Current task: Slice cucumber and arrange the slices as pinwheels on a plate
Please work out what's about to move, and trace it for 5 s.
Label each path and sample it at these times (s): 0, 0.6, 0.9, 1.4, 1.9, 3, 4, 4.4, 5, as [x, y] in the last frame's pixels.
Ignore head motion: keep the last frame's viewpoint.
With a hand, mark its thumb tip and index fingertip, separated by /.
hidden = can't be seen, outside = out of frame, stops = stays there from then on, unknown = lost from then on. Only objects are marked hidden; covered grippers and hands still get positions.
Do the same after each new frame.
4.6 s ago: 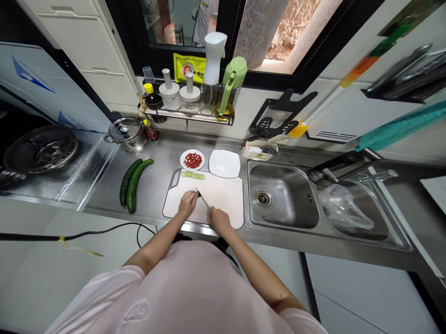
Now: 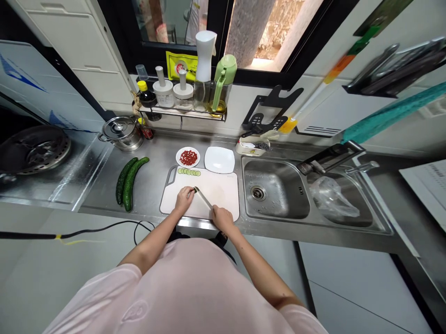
kitchen knife: [208, 203] [219, 198] [219, 198] [222, 201] [225, 203] [220, 197] stops
cucumber end piece: [194, 190] [193, 191] [193, 191] [193, 191] [193, 191] [192, 190] [163, 167] stops
cucumber slice: hidden [209, 189] [206, 187] [202, 183] [201, 174] stops
left hand: [193, 192]/[195, 190] [184, 181]/[184, 178] [204, 188]/[204, 182] [202, 183]/[202, 183] [197, 174]/[200, 172] [193, 192]/[194, 185] [166, 170]/[162, 162] [199, 175]/[200, 170] [198, 175]/[199, 174]
right hand: [214, 211]/[214, 211] [223, 208]/[223, 198] [223, 205]/[223, 195] [228, 210]/[227, 200] [231, 212]/[230, 203] [228, 205]/[227, 201] stops

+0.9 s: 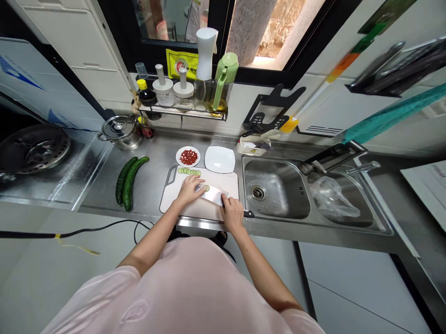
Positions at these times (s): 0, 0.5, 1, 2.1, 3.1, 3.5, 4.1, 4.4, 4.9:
cucumber end piece: [193, 191] [193, 191] [193, 191] [192, 190] [162, 167] stops
cucumber slice: [206, 187] [202, 183] [201, 173] [201, 173] [201, 173] [201, 172] [200, 174] [196, 183] [191, 187]
left hand: [204, 189]/[204, 182] [202, 183]/[202, 183] [197, 173]/[200, 172] [193, 192]/[194, 185] [166, 169]/[162, 162] [199, 175]/[200, 169] [198, 175]/[199, 174] [195, 183]/[193, 182] [189, 187]/[189, 186]
right hand: [223, 206]/[223, 195] [228, 210]/[228, 200] [231, 212]/[231, 203] [228, 206]/[227, 201] [226, 205]/[226, 202] [226, 204]/[225, 202] [227, 206]/[226, 203] [223, 204]/[223, 204] [217, 205]/[218, 206]

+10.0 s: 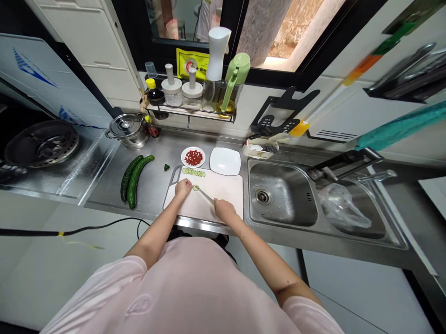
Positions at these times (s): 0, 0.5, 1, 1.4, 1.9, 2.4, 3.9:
kitchen knife: [210, 199] [210, 201] [212, 204] [221, 201] [223, 200] [223, 200] [217, 202]
cucumber slice: [196, 187] [196, 187] [196, 187] [195, 188] [189, 178] [185, 176] [185, 177]
cucumber slice: [203, 173] [203, 173] [203, 173] [203, 173] [203, 173] [203, 173] [199, 186]
left hand: [192, 186]/[191, 186] [192, 186]/[190, 186] [193, 188]/[193, 184] [195, 190]/[195, 186] [188, 179]/[186, 177] [183, 177]/[184, 175] [199, 187]/[198, 185]
right hand: [221, 207]/[216, 206] [221, 208]/[217, 207] [222, 213]/[219, 211] [225, 210]/[227, 210] [227, 209]/[228, 209] [227, 209]/[228, 209] [221, 209]/[222, 210]

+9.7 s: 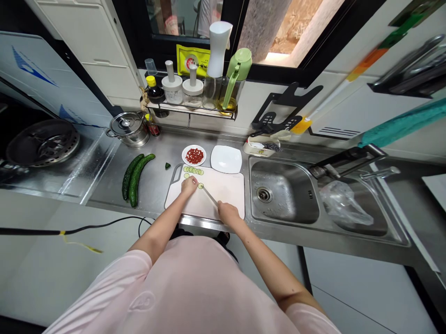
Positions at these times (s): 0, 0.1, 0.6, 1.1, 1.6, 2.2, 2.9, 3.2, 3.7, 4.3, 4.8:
kitchen knife: [214, 200] [212, 199] [212, 198] [213, 198] [215, 203] [222, 199] [223, 195] stops
cucumber slice: [201, 186] [201, 186] [201, 186] [201, 186] [201, 186] [200, 185] [186, 177] stops
left hand: [197, 183]/[197, 183] [197, 183]/[197, 183] [198, 183]/[197, 183] [198, 183]/[197, 183] [197, 183]/[196, 183] [200, 187]/[200, 184] [184, 178]/[184, 177] [183, 178]/[184, 177] [188, 176]/[189, 175] [201, 175]/[201, 169] [200, 174]/[200, 172]
right hand: [222, 209]/[219, 207] [221, 208]/[218, 206] [221, 207]/[218, 205] [221, 207]/[218, 205] [223, 212]/[221, 210] [226, 208]/[228, 209] [228, 205]/[229, 205] stops

